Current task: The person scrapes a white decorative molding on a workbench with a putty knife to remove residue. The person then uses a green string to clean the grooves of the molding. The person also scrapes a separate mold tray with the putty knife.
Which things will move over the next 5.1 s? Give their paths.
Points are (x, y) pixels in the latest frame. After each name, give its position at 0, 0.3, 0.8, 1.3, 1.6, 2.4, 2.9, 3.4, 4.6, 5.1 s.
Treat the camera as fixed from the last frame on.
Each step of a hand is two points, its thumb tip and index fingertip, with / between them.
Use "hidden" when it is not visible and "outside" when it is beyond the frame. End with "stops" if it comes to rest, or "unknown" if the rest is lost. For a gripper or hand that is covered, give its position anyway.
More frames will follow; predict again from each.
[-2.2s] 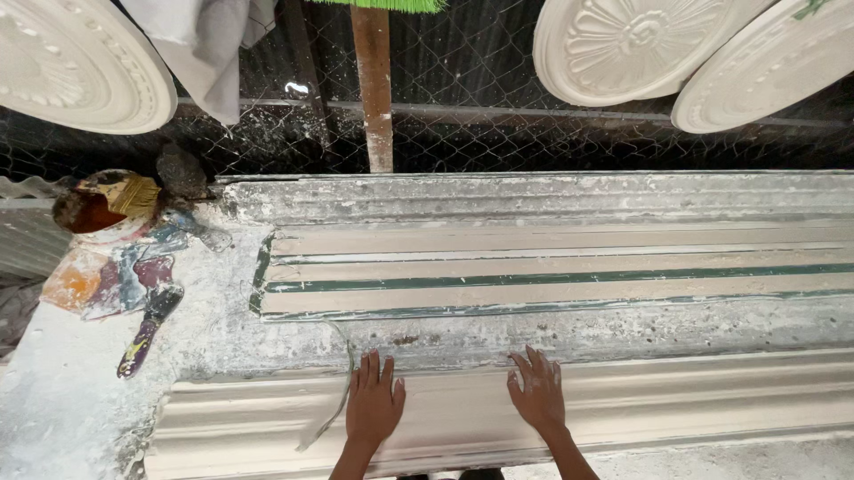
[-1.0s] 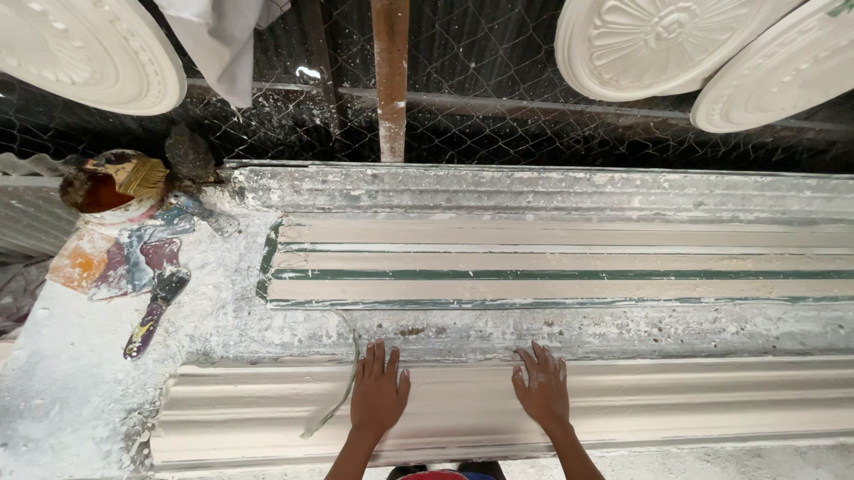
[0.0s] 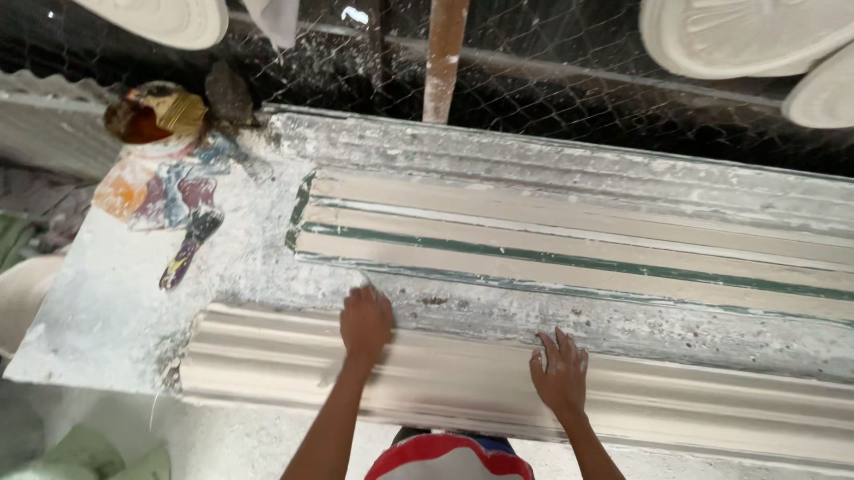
green string: (363, 320) (365, 301) (511, 325) (552, 337) (565, 341) (571, 365) (569, 366) (571, 357) (763, 315) (578, 356)
thin green string strand: hidden hidden hidden hidden hidden hidden hidden hidden (401, 289) (467, 304)
left hand: (385, 298)/(374, 293) (380, 285)/(370, 289) (513, 336)/(503, 336) (561, 341)/(547, 340) (566, 344)/(562, 337) (571, 360)/(557, 358) (567, 350)/(562, 351) (566, 341)/(563, 339) (399, 287)/(396, 291) (534, 318)/(536, 303)
right hand: (535, 353)/(543, 332) (534, 352)/(540, 331) (525, 326)/(513, 316) (561, 326)/(550, 328) (564, 331)/(558, 336) (568, 354)/(571, 355) (574, 342)/(568, 333) (560, 340)/(561, 338) (834, 311)/(822, 315) (583, 326)/(573, 322)

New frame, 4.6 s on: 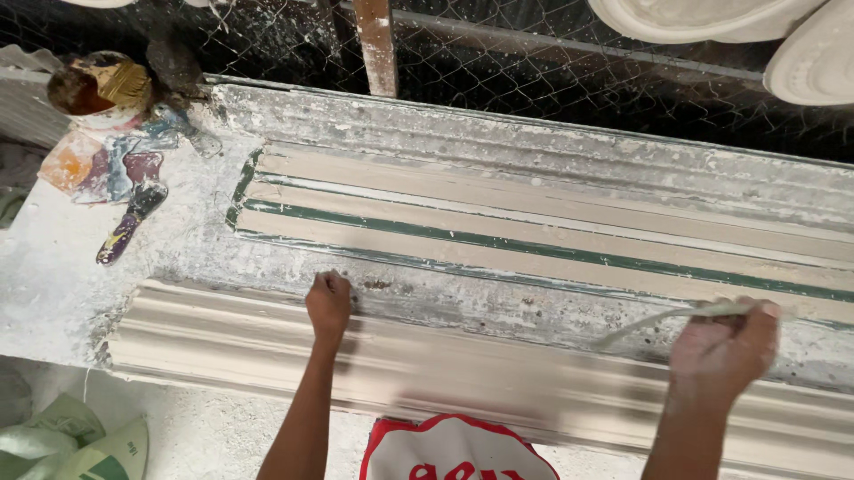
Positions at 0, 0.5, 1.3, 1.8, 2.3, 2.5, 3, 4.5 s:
green string: (687, 312) (493, 350) (482, 348) (656, 326) (482, 343) (477, 342) (480, 335) (497, 330)
thin green string strand: (334, 276) (368, 291) stops
thin green string strand: hidden hidden hidden (321, 279) (384, 318) stops
left hand: (338, 275)/(337, 279) (448, 309)/(454, 293) (474, 325)/(469, 320) (329, 276)/(334, 282) (422, 301)/(421, 282) (477, 330)/(477, 310) (478, 334)/(474, 326) (423, 296)/(424, 303)
right hand: (768, 309)/(755, 314) (505, 318)/(499, 314) (480, 328)/(482, 325) (760, 323)/(748, 328) (504, 318)/(497, 313) (489, 325)/(487, 319) (485, 333)/(485, 329) (533, 313)/(527, 312)

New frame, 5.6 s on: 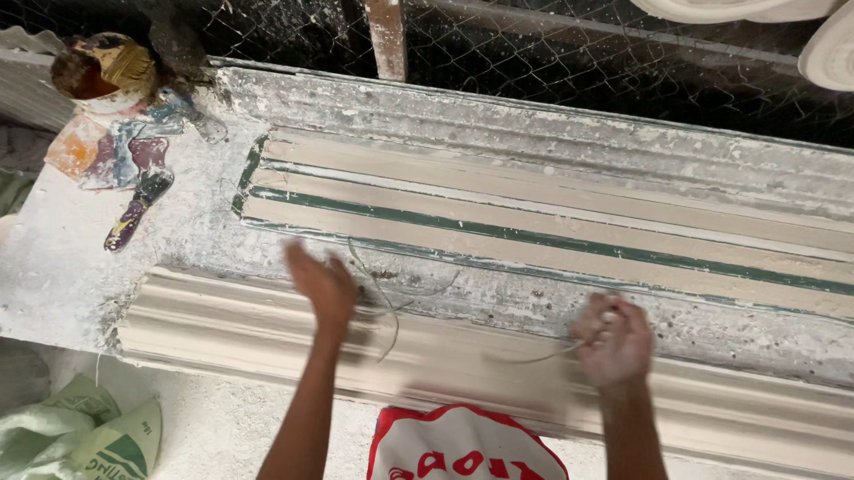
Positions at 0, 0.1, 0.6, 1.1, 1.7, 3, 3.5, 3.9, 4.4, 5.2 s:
green string: (560, 352) (530, 354) (504, 332) (505, 315) (504, 323) (521, 316) (513, 311) (528, 351) (501, 339) (521, 331)
thin green string strand: (315, 273) (343, 297) stops
left hand: (333, 254)/(302, 239) (411, 289)/(392, 256) (472, 314)/(489, 330) (497, 324)/(501, 343) (493, 331)/(495, 336) (502, 337)/(506, 329) (507, 371)/(520, 353) (509, 374)/(520, 370) (493, 318)/(500, 328) (511, 341)/(520, 327)
right hand: (620, 296)/(608, 299) (576, 290)/(570, 298) (525, 302)/(520, 318) (524, 300)/(496, 302) (514, 310)/(494, 312) (517, 317)/(497, 315) (513, 334)/(496, 331) (519, 366)/(505, 365) (512, 331)/(508, 323) (525, 334)/(531, 327)

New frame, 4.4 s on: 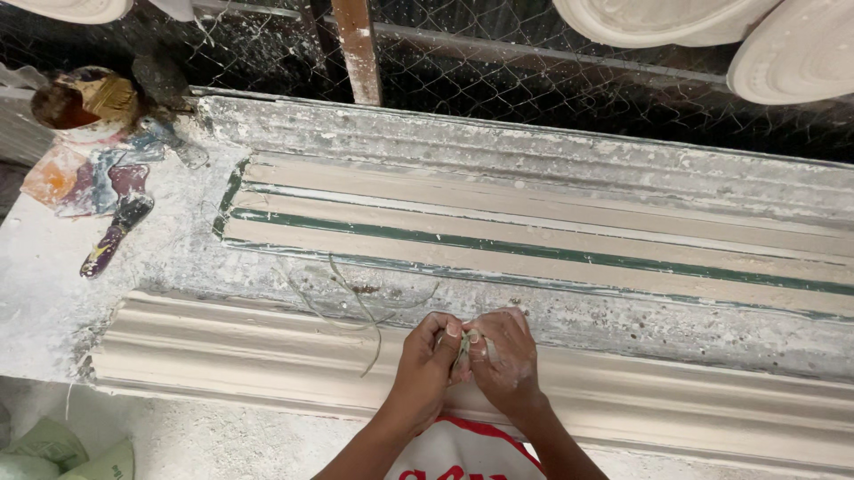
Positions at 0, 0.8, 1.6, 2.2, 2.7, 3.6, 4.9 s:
green string: (466, 343) (484, 333) (474, 333) (481, 355) (486, 337) (474, 364) (463, 343)
left hand: (457, 323)/(465, 333) (474, 343)/(481, 328) (469, 335)/(476, 337) (486, 362)/(485, 346) (480, 357)/(486, 335) (441, 366)/(435, 388) (384, 329)/(398, 339)
right hand: (476, 334)/(472, 327) (489, 337)/(494, 330) (477, 340)/(481, 331) (499, 346)/(498, 340) (518, 326)/(511, 319) (526, 361)/(513, 374) (469, 341)/(471, 344)

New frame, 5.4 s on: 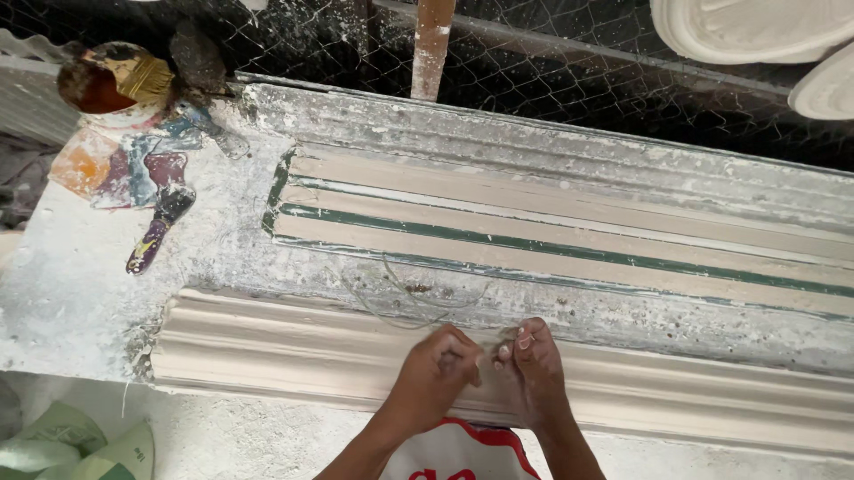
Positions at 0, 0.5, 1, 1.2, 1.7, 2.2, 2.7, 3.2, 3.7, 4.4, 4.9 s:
green string: (504, 339) (495, 354) (480, 346) (459, 367) (489, 335) (466, 363) (485, 346) (486, 340) (488, 331) (474, 323) (474, 313)
thin green string strand: (480, 349) (478, 357) (468, 349) (441, 338) (471, 363) (447, 346) (434, 330) hidden hidden hidden hidden
left hand: (479, 356)/(474, 363) (446, 351)/(459, 368) (461, 345)/(453, 344) (436, 306)/(427, 305) (467, 379)/(469, 385) (428, 307)/(421, 303) (424, 351)/(439, 342) (472, 377)/(482, 368) (478, 370)/(482, 363) (470, 327)/(477, 340) (471, 329)/(479, 338)
right hand: (521, 336)/(518, 337) (511, 342)/(508, 340) (488, 342)/(492, 341) (458, 361)/(461, 360) (503, 332)/(502, 332) (474, 359)/(475, 361) (511, 334)/(512, 339) (488, 329)/(450, 347) (500, 310)/(491, 313) (490, 316)/(474, 316) (481, 320)/(458, 321)

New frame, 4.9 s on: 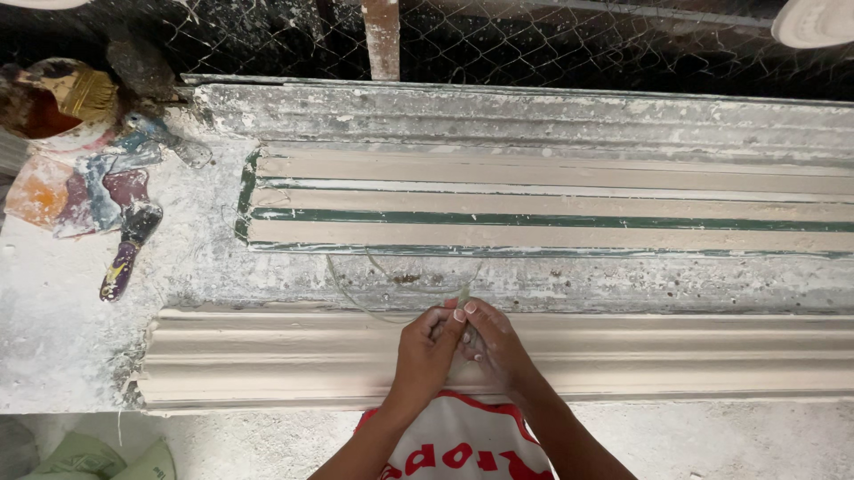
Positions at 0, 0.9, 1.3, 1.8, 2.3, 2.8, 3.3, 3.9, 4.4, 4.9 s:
green string: (462, 299) (456, 335) (467, 297) (466, 304) (455, 313) (465, 295) (460, 332) (471, 342) (461, 340) (463, 337)
left hand: (460, 316)/(470, 323) (413, 327)/(423, 315) (430, 308)/(434, 310) (426, 311)/(432, 316) (447, 320)/(452, 324) (459, 341)/(456, 333) (469, 377)/(469, 374) (457, 347)/(461, 347) (448, 334)/(447, 329) (456, 345)/(459, 333)
right hand: (470, 305)/(448, 309) (484, 324)/(466, 316) (468, 327)/(459, 334) (451, 340)/(454, 339) (450, 315)/(440, 307) (461, 310)/(461, 319) (466, 362)/(461, 366) (467, 342)/(467, 341) (464, 339)/(469, 333) (466, 331)/(475, 331)

